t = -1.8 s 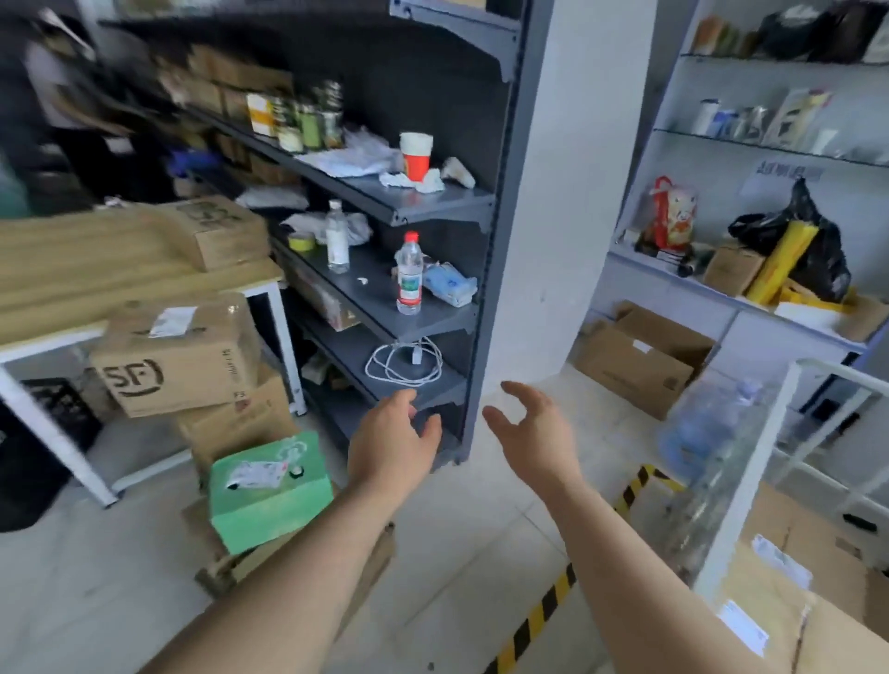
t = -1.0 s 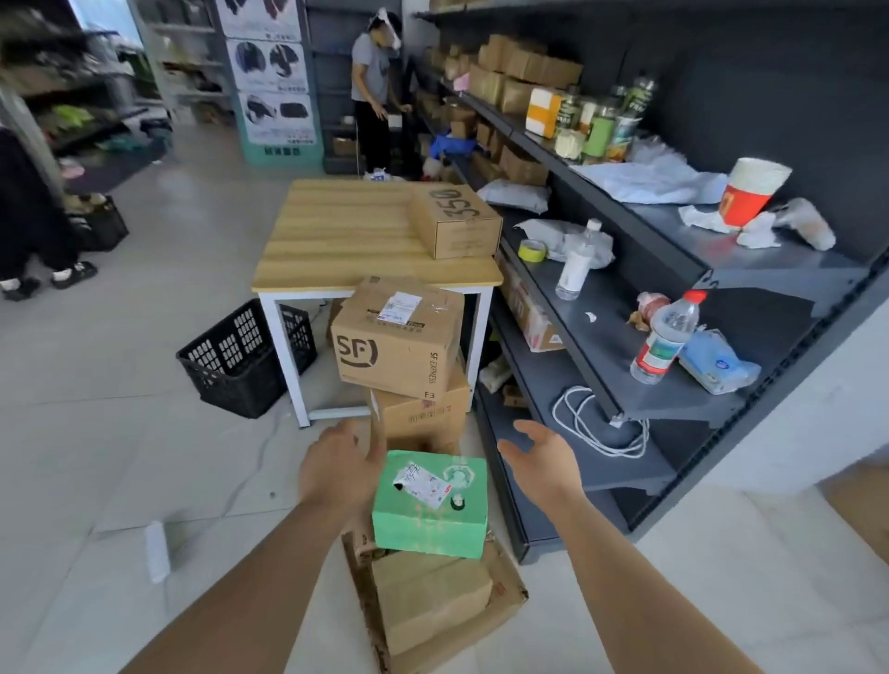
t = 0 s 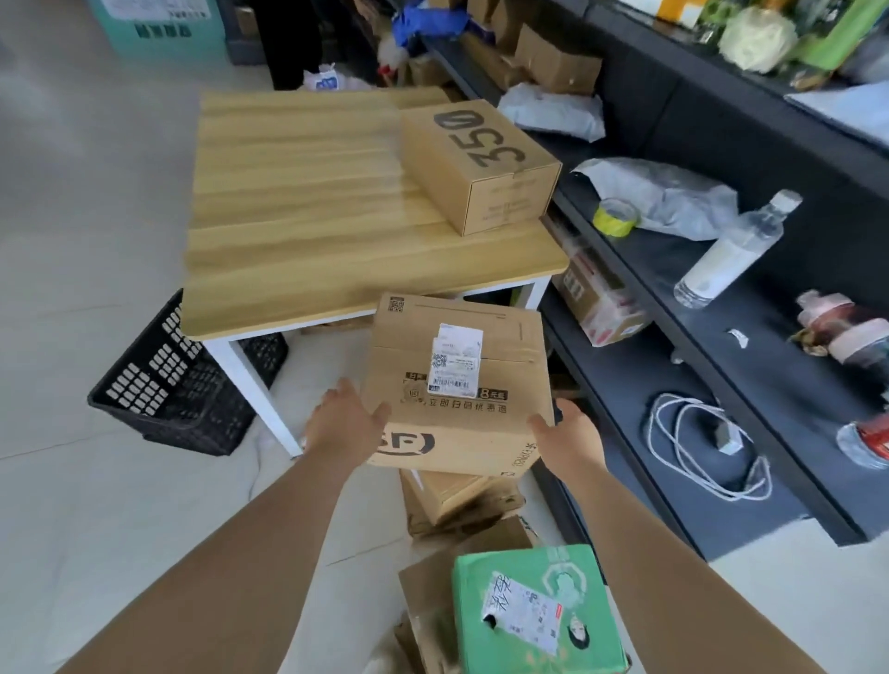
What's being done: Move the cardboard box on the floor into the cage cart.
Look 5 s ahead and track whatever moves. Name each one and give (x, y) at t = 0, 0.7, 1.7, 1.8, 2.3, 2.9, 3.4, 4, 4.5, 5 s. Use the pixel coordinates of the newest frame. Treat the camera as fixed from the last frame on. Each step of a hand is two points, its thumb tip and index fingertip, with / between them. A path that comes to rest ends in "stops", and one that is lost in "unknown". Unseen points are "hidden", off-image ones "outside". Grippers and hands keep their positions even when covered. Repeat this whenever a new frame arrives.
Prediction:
SF Express cardboard box: (456, 382) (426, 422) (258, 568) (264, 569) (283, 555) (291, 556) stops
cardboard box with pink THINKBIG tape: (451, 491) (451, 491) (451, 491) (451, 491) (451, 491) (451, 491) (453, 417) (445, 421) (328, 467) (279, 550)
left hand: (387, 400)/(350, 394) (371, 429)/(316, 432) (210, 575)/(154, 599) (221, 576)/(171, 596) (252, 598)/(227, 590) (328, 488)/(319, 475) (424, 437)/(413, 429) (417, 438)/(387, 426) (299, 479)/(241, 471) (238, 577)/(173, 564)
right hand: (536, 414)/(551, 400) (492, 440)/(519, 437) (303, 555)/(326, 543) (310, 554)/(332, 545) (314, 569)/(335, 549) (381, 456)/(383, 443) (491, 426)/(523, 406) (468, 426)/(516, 420) (347, 471)/(391, 465) (280, 561)/(334, 542)

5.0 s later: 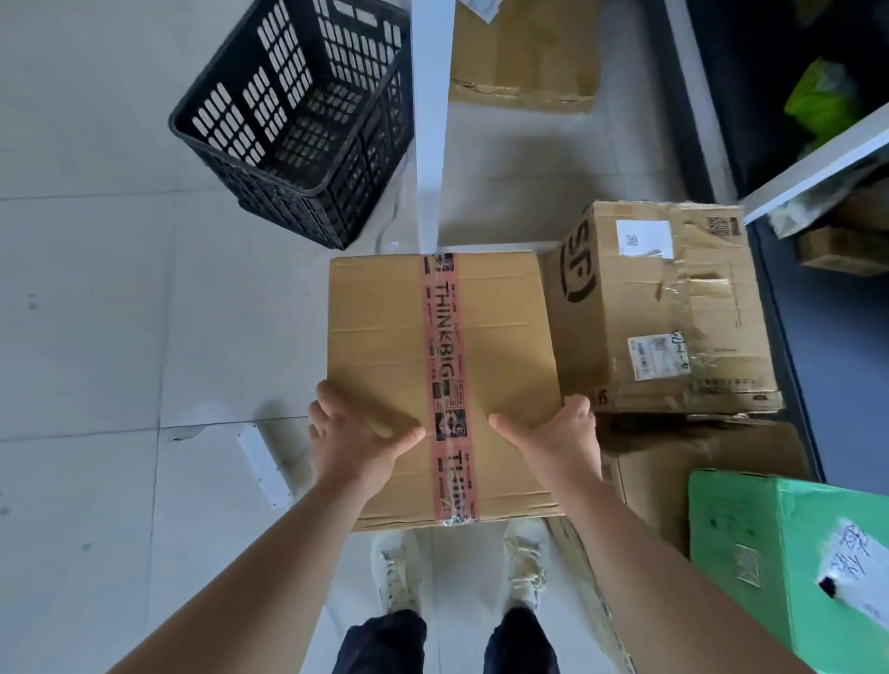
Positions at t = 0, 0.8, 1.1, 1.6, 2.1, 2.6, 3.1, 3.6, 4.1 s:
cardboard box with pink THINKBIG tape: (442, 386) (403, 355) (403, 355) (403, 355) (403, 355) (403, 355) (403, 355) (403, 355) hidden
worn taped cardboard box with two labels: (667, 308) (667, 308) (661, 308) (645, 310) (663, 284) (779, 252) outside outside hidden
left hand: (430, 425)/(328, 381) (672, 295)/(617, 240) (663, 324)/(608, 307) (636, 337)/(599, 334) (671, 288)/(603, 260) (817, 256)/(700, 206) outside/(838, 196) unknown
right hand: (488, 418)/(558, 406) (729, 312)/(751, 310) (745, 338)/(778, 335) (719, 353)/(757, 369) (759, 312)/(810, 341) outside outside unknown

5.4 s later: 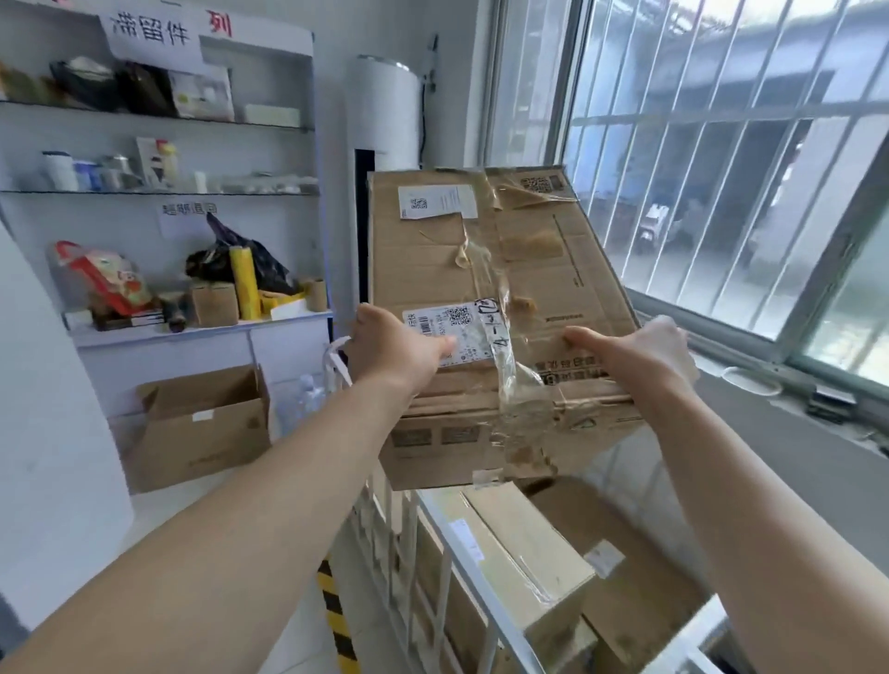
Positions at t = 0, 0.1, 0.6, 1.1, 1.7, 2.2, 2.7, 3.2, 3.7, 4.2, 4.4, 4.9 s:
worn taped cardboard box with two labels: (497, 320) (510, 314) (522, 339) (465, 328) (437, 364) (437, 398) (428, 402) (428, 402) hidden hidden hidden hidden
left hand: (456, 332)/(373, 311) (471, 324)/(402, 306) (495, 338)/(451, 321) (444, 324)/(415, 313) (420, 360)/(406, 350) (413, 399)/(405, 386) (432, 391)/(436, 376) (483, 390)/(495, 379) (510, 597)/(560, 596) outside unknown
right hand: (558, 319)/(623, 341) (559, 311)/(623, 337) (563, 337)/(614, 355) (493, 334)/(527, 351) (448, 380)/(466, 402) (430, 423)/(447, 441) (444, 406)/(466, 413) (499, 404)/(528, 407) (498, 664)/outside outside unknown

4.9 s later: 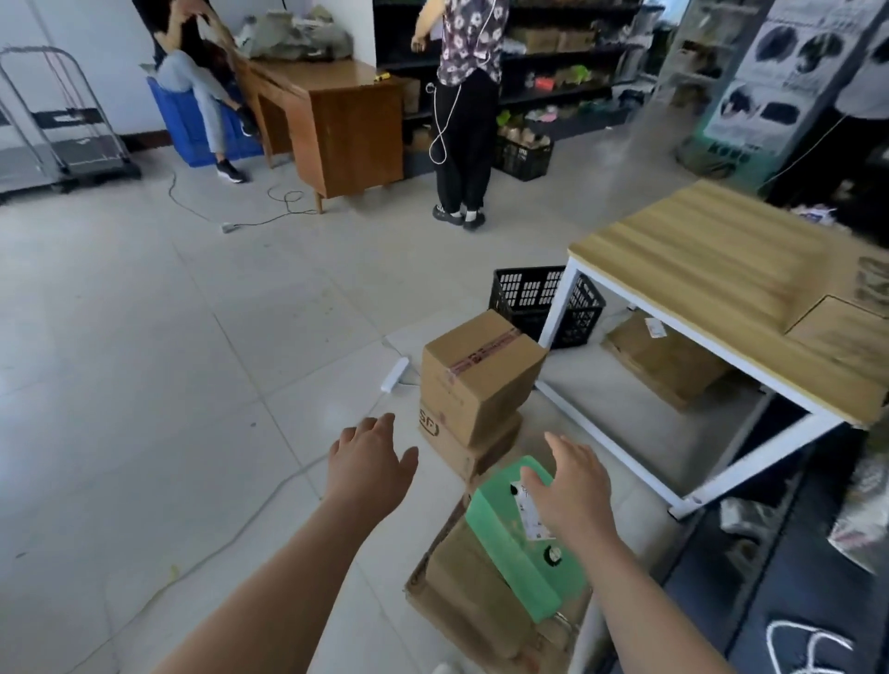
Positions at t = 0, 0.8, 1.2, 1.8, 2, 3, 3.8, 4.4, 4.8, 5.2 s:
green printed box: (525, 535) (525, 535) (539, 520) (538, 509) (525, 424) (500, 370) stops
small flat cardboard box with white label: hidden (536, 425) (536, 425) (536, 425) (536, 425) (532, 482) (466, 460) (396, 465) (383, 482) (383, 482)
small plain cardboard box: (479, 591) (479, 591) (479, 591) (479, 591) (479, 591) (479, 591) (479, 591) (479, 591) (479, 591) (532, 600)
left hand: (413, 438)/(388, 405) (486, 415)/(482, 400) (502, 474)/(491, 461) (506, 450)/(503, 444) (497, 378)/(491, 369) (497, 456)/(487, 447) (422, 462)/(413, 469) (370, 449)/(355, 451) (386, 471)/(379, 463) (469, 521)/(459, 519)
right hand: (525, 460)/(548, 428) (553, 519)/(583, 523) (557, 560)/(576, 579) (563, 526)/(573, 533) (553, 440)/(556, 441) (561, 520)/(577, 538) (502, 484)/(516, 490) (406, 492)/(420, 503) (415, 487)/(430, 489) (519, 524)/(523, 518)

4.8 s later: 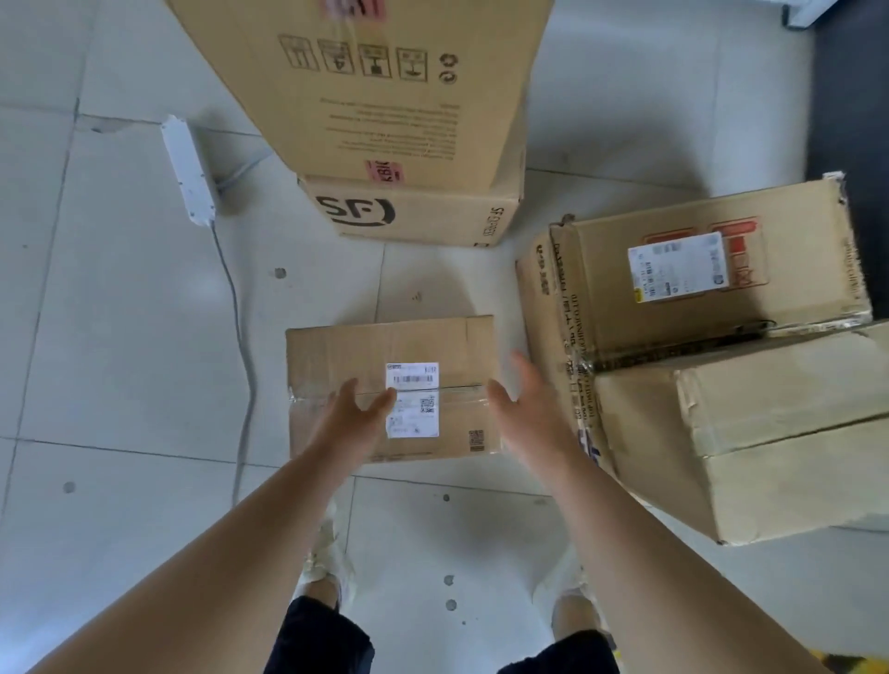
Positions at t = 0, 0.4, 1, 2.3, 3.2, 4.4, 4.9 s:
small plain cardboard box: (792, 431) outside (805, 363) (378, 397) (337, 377) (337, 377) hidden
large cardboard box with red Chinese lettering: (688, 327) (688, 327) (688, 327) (688, 327) (579, 327) (702, 413) outside
left hand: (390, 387)/(354, 375) (752, 374)/(647, 359) (881, 330)/(813, 308) (415, 360)/(322, 301) (668, 425)/(566, 398) outside/(757, 441) unknown
right hand: (491, 375)/(508, 343) outside outside (567, 367)/(601, 341) (814, 417)/(887, 396) outside unknown

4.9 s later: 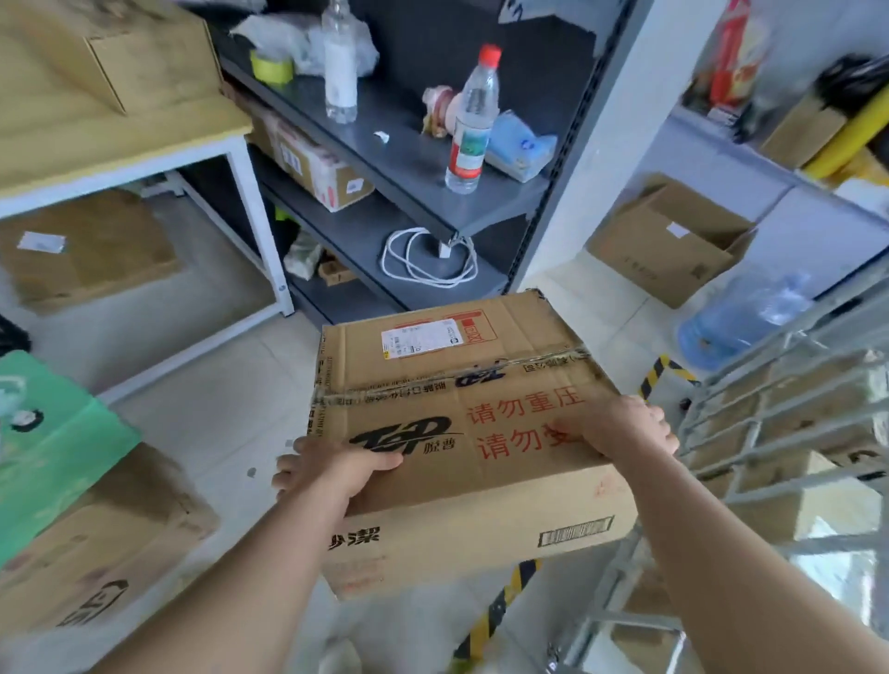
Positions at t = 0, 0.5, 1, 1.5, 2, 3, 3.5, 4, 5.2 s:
large cardboard box with red Chinese lettering: (469, 431) (750, 348) outside outside outside outside outside outside hidden
left hand: (404, 452)/(304, 451) (697, 353)/(546, 318) outside/(799, 165) outside outside outside outside outside outside
right hand: (550, 413)/(627, 411) outside outside outside outside outside outside outside outside

